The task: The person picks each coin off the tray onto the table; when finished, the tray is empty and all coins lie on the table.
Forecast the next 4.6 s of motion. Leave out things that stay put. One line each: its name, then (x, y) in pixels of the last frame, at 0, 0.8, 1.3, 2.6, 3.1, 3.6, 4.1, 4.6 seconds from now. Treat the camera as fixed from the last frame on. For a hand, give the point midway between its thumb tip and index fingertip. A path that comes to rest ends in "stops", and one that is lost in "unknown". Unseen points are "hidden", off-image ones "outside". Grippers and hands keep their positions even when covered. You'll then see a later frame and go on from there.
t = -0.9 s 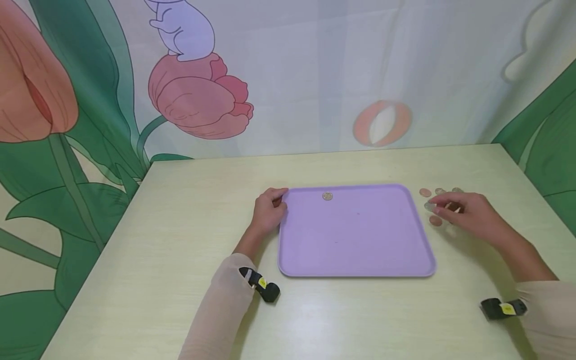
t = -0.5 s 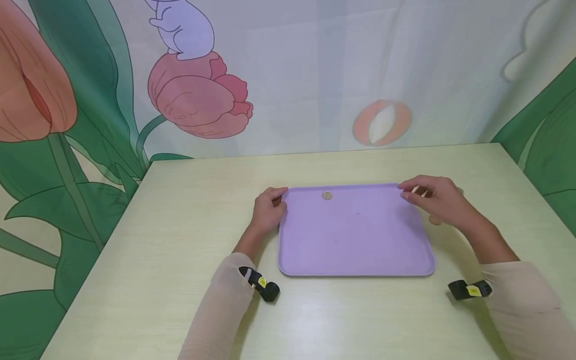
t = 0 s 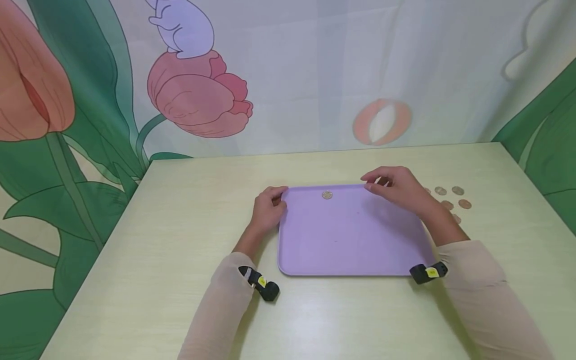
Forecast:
pale gold coin: (327, 195) (327, 195) (327, 195) (330, 197) (337, 199) (363, 197) (411, 196) (457, 205)
right hand: (359, 183) (331, 193) (325, 194) (325, 198) (331, 200) (357, 197) (400, 196) (442, 204)

